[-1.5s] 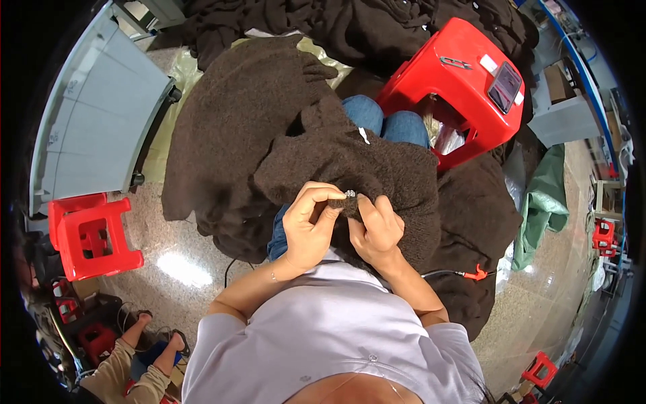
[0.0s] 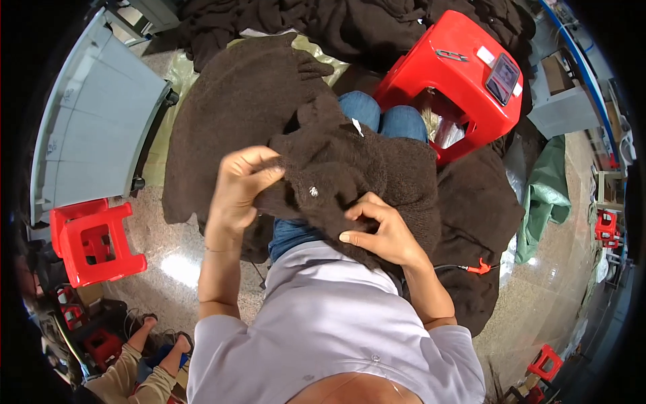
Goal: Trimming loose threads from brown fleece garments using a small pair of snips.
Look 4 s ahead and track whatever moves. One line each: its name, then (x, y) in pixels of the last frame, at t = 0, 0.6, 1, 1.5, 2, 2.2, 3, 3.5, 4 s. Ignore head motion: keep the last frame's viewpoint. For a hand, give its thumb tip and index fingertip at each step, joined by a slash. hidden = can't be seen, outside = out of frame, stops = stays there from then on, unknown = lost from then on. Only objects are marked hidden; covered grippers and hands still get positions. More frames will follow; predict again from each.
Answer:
brown fleece garment: (341, 182) (365, 180) (365, 181) (351, 170) (348, 166) (348, 165) (363, 178) (375, 184) (360, 168)
left hand: (279, 169)/(279, 160) (300, 146)/(306, 146) (319, 149)/(328, 154) (356, 190)/(358, 179) (357, 196)/(356, 186) (355, 185)/(355, 174) (317, 167)/(327, 158) (343, 158)/(353, 162) (372, 180)/(378, 178)
right hand: (348, 234)/(353, 218) (447, 189)/(449, 181) (442, 195)/(447, 183) (367, 184)/(371, 188) (364, 173)/(368, 177) (363, 173)/(366, 177) (410, 205)/(418, 191) (442, 227)/(442, 223) (401, 204)/(399, 183)

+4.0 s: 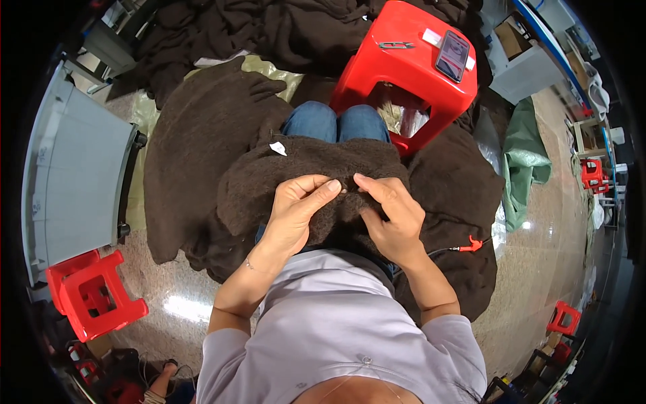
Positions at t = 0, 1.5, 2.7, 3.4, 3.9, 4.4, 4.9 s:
brown fleece garment: (321, 177) (314, 173) (304, 182) (303, 183) (303, 183) (313, 186) (330, 188)
left hand: (334, 186)/(340, 183) (326, 200)/(327, 191) (313, 215)/(312, 203) (295, 190)/(299, 177) (311, 198)/(311, 188) (278, 176)/(283, 165) (300, 178)/(309, 173)
right hand: (369, 203)/(360, 183) (355, 203)/(343, 188) (323, 181)/(330, 182) (312, 193)/(314, 187) (317, 184)/(320, 185) (347, 212)/(352, 187) (406, 197)/(413, 189)

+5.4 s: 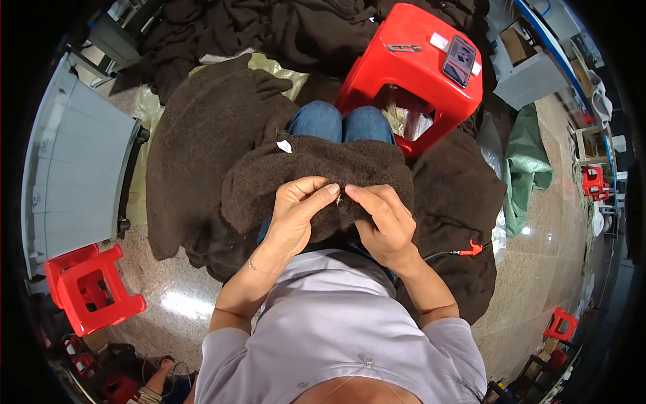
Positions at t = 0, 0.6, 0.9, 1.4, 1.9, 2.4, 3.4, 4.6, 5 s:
left hand: (333, 189)/(340, 187) (333, 188)/(339, 189) (334, 192)/(337, 187) (327, 200)/(328, 186) (324, 200)/(324, 193) (319, 200)/(330, 191) (316, 210)/(317, 196) (307, 181)/(315, 177) (322, 186)/(327, 183)
right hand: (365, 208)/(350, 192) (363, 209)/(350, 192) (361, 208)/(350, 195) (361, 202)/(345, 187) (344, 209)/(344, 197) (348, 209)/(341, 197) (323, 191)/(329, 192) (383, 215)/(379, 198) (345, 208)/(340, 197)

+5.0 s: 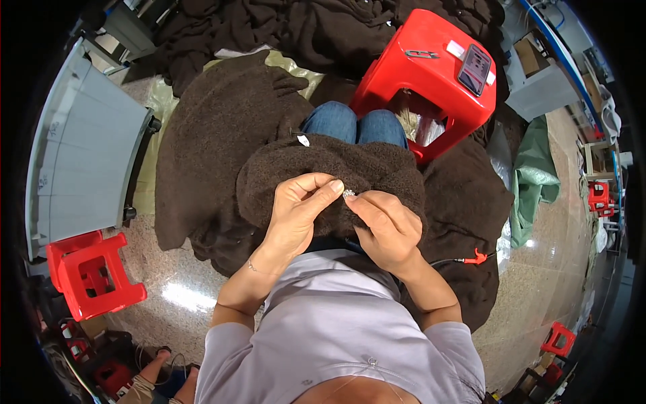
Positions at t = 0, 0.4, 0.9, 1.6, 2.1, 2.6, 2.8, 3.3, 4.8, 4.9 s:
brown fleece garment: (333, 174) (333, 174) (333, 180) (337, 184) (344, 201) outside outside hidden hidden hidden
brown fleece garment: (221, 128) (221, 128) (221, 128) (221, 128) (221, 128) (221, 128) (221, 128) (221, 128) (222, 160) (223, 159)
left hand: (337, 185)/(342, 182) (337, 201)/(338, 190) (336, 205)/(335, 198) (268, 163)/(273, 149) (319, 263)/(343, 225) (196, 145)/(199, 139) (240, 144)/(243, 139) (336, 190)/(337, 191) (198, 250)/(190, 263) (193, 251)/(185, 264)
right hand: (358, 208)/(356, 196) (364, 215)/(353, 197) (354, 213)/(357, 203) (417, 195)/(416, 177) (373, 288)/(377, 271) unknown

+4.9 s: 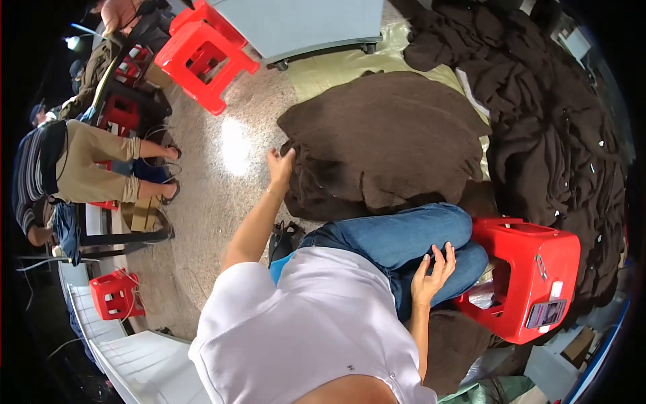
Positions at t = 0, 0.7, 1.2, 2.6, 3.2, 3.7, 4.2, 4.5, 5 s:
brown fleece garment: (384, 139) (411, 130) (420, 177) (425, 237) (453, 260) (461, 266) (456, 264) (465, 269) (468, 268)
left hand: (292, 152)/(274, 148) (438, 144)/(449, 121) (366, 128)/(375, 110) (408, 181)/(406, 180) (448, 254)/(458, 255) (445, 260)/(455, 258) (445, 246)/(454, 245) (459, 250)/(462, 247) (454, 265)/(458, 268)
right hand: (429, 257)/(435, 247) (411, 173)/(431, 162) (484, 252)/(483, 231) (454, 298)/(469, 301) (430, 309)/(445, 299) (439, 288)/(455, 281) (429, 274)/(440, 272) (422, 293)/(440, 287) (445, 286)/(462, 287)

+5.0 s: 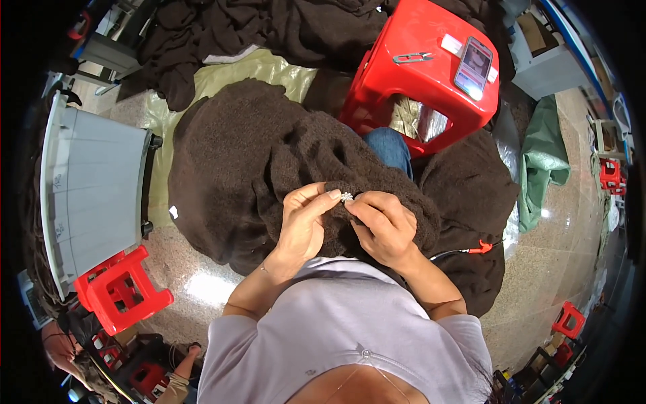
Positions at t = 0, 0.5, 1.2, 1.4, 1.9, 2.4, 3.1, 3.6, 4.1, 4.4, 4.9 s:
left hand: (334, 194)/(340, 189) (332, 187)/(335, 190) (338, 207)/(342, 199) (338, 206)/(339, 201) (338, 212)/(336, 206) (329, 203)/(332, 199) (304, 192)/(310, 191) (330, 184)/(335, 182) (341, 188)/(339, 181) (326, 178)/(329, 171) (291, 172)/(297, 163)
right hand: (354, 212)/(355, 201) (355, 211)/(354, 197) (359, 216)/(358, 202) (353, 226)/(359, 216) (358, 226)/(361, 220) (348, 216)/(354, 205) (412, 185)/(415, 179) (353, 184)/(353, 182) (351, 179)/(353, 182) (342, 190)/(345, 189) (416, 197)/(413, 181)

